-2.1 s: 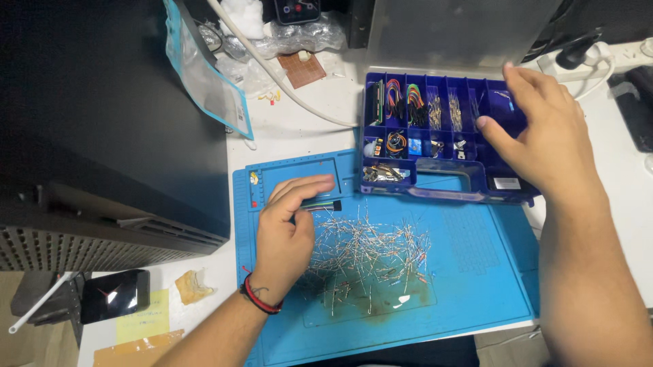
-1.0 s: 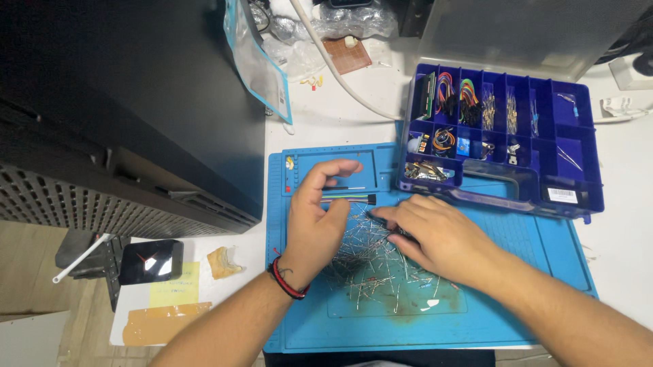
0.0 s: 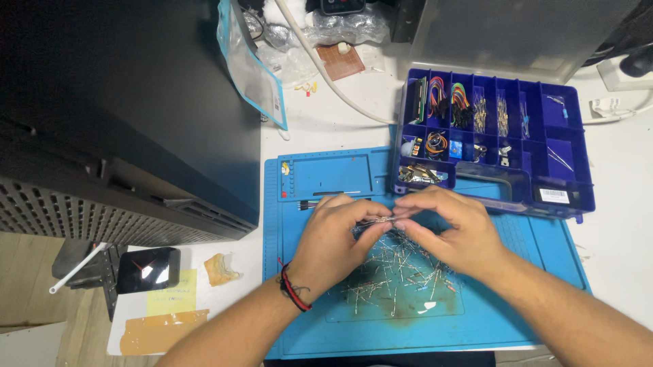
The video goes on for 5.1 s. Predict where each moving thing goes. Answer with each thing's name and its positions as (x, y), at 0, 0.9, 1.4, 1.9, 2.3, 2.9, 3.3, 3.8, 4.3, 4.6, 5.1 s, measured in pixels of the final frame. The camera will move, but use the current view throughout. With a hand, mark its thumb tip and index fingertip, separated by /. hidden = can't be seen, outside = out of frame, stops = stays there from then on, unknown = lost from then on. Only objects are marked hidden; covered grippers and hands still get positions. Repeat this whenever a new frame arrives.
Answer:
small blue resistor with wire leads: (388, 218) (393, 217) (399, 216) (400, 222) (400, 226) (399, 221) (397, 227) (400, 223) (374, 205) (381, 211) (396, 226)
left hand: (383, 227)/(389, 215) (384, 219)/(390, 213) (391, 224)/(393, 201) (390, 225)/(398, 219) (391, 230)/(398, 227) (391, 223)/(397, 219) (391, 228)/(397, 225) (387, 228)/(392, 226) (376, 202)/(372, 196) (382, 209)/(383, 198) (398, 238)/(405, 218)
right hand: (400, 222)/(398, 205) (402, 224)/(398, 219) (407, 222)/(408, 224) (406, 228)/(412, 228) (404, 226)/(406, 226) (405, 230)/(408, 222) (404, 225)/(400, 224) (412, 217)/(409, 221) (394, 248)/(395, 230) (396, 240)/(392, 209) (396, 247)/(396, 199)

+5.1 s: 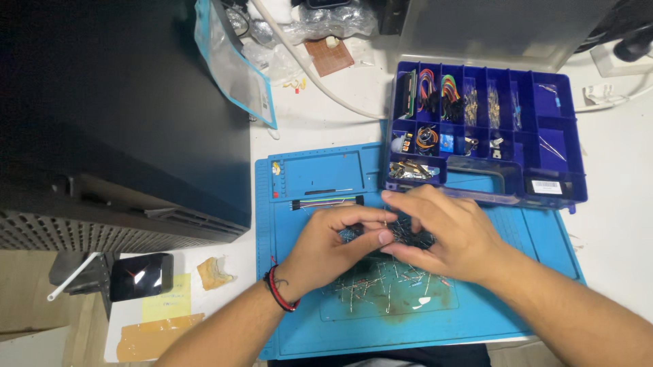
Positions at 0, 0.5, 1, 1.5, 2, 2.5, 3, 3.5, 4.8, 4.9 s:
small blue resistor with wire leads: (387, 224) (511, 97) hidden hidden hidden hidden hidden hidden hidden hidden
left hand: (389, 237)/(396, 217) (376, 217)/(382, 203) (348, 205)/(353, 186) (348, 214)/(357, 184) (386, 233)/(391, 216) (380, 222)/(387, 217) (383, 227)/(390, 210) (388, 227)/(396, 222) (381, 221)/(383, 204) (381, 224)/(383, 205)
right hand: (388, 245)/(386, 198) (497, 122)/(526, 65) (429, 191)/(426, 180) (400, 250)/(401, 236) (400, 236)/(400, 228) (396, 231)/(394, 211) (405, 214)/(405, 202) (399, 218)/(395, 211) (393, 235)/(398, 210) (394, 226)/(396, 211)

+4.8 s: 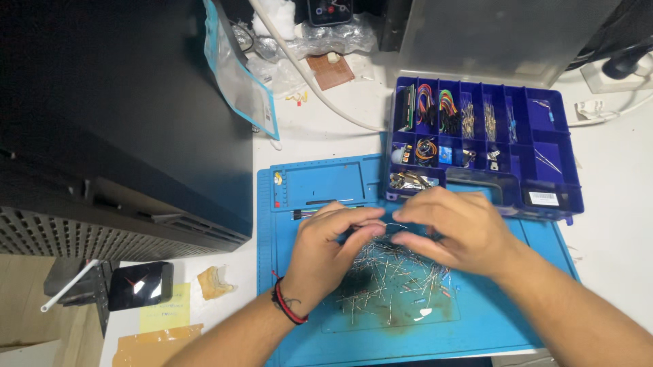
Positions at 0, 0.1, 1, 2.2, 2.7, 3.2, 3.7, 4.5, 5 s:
small blue resistor with wire leads: (389, 224) (388, 227) (388, 237) (390, 235) (393, 237) (386, 227) (398, 220) hidden hidden
left hand: (381, 229)/(384, 212) (382, 232)/(384, 214) (379, 236)/(388, 233) (385, 237)/(396, 237) (388, 244)/(395, 240) (385, 236)/(390, 227) (387, 231)/(394, 218) (339, 198)/(327, 171) (336, 220)/(332, 220)
right hand: (394, 244)/(399, 218) (394, 235)/(397, 220) (397, 230)/(397, 237) (397, 227)/(390, 234) (400, 227)/(393, 234) (388, 251)/(385, 202) (396, 239)/(400, 194) (448, 179)/(449, 163) (426, 226)/(411, 221)

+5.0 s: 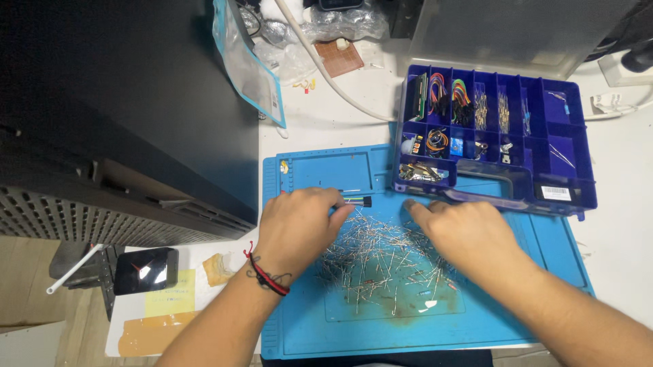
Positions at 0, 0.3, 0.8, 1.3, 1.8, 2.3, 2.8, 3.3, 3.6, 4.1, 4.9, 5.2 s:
small beige resistor with wire leads: hidden hidden (398, 218) (395, 218) (513, 108) hidden hidden hidden hidden hidden hidden hidden
small beige resistor with wire leads: hidden hidden hidden hidden hidden hidden hidden (390, 223) (391, 228) (393, 224) (498, 107) hidden
left hand: (344, 210)/(340, 210) (351, 216)/(348, 213) (389, 231)/(397, 213) (385, 219)/(394, 218) (354, 195)/(356, 192) (344, 223)/(321, 226) (343, 226)/(338, 232) (381, 230)/(378, 228) (385, 231)/(385, 229) (385, 229)/(387, 227) (367, 200)/(366, 202) (336, 200)/(337, 198)
right hand: (435, 218)/(420, 213) (435, 218)/(423, 216) (405, 223)/(421, 231) (406, 219)/(410, 225) (520, 116)/(525, 105) (477, 142)/(479, 138) (419, 221)/(414, 213) (400, 228)/(398, 220) (400, 227)/(398, 226) (400, 222)/(399, 224) (505, 108)/(516, 118) (506, 108)/(526, 95)

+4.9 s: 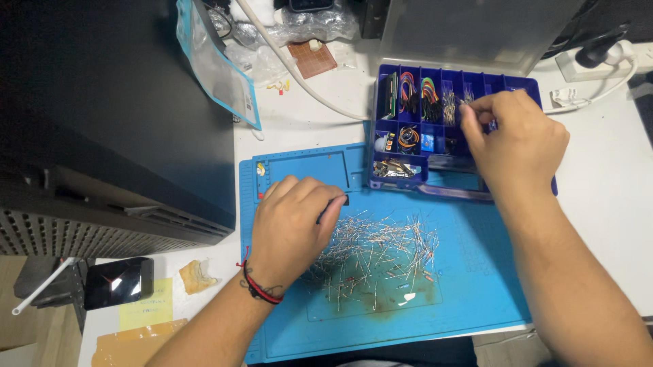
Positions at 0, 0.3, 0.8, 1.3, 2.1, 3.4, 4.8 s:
small beige resistor with wire leads: hidden hidden hidden hidden (363, 217) (374, 221) (377, 229)
left hand: (340, 198)/(339, 200) (310, 200)/(312, 197) (328, 231)/(314, 234) (324, 221)/(319, 227) (359, 222)/(359, 208) (367, 230)/(372, 222) (372, 232)/(375, 226)
right hand: (469, 104)/(479, 113) (469, 104)/(487, 91) (414, 173)/(419, 176) (383, 224)/(386, 219) (373, 226)/(363, 199) (377, 222)/(378, 219) (381, 226)/(381, 226)

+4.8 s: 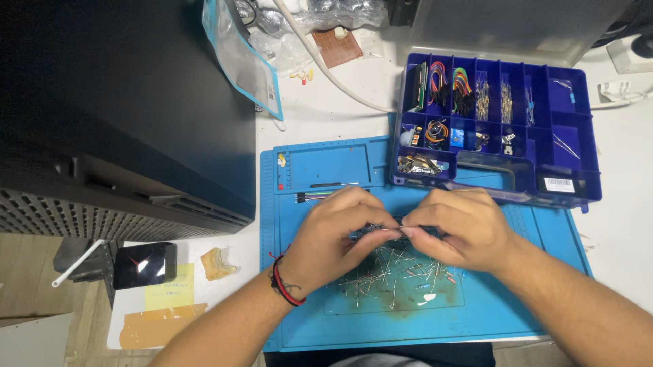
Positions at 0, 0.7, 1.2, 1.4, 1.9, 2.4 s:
small beige resistor with wire leads: (401, 228) (474, 134) hidden hidden hidden hidden
left hand: (395, 230)/(399, 225) (383, 214)/(380, 213) (350, 186)/(350, 200) (359, 201)/(340, 211) (359, 222)/(356, 224) (367, 225)/(367, 217)
right hand: (405, 225)/(405, 225) (475, 135)/(478, 129) (470, 135)/(479, 125) (412, 210)/(406, 203) (391, 236)/(375, 212) (391, 225)/(390, 226)

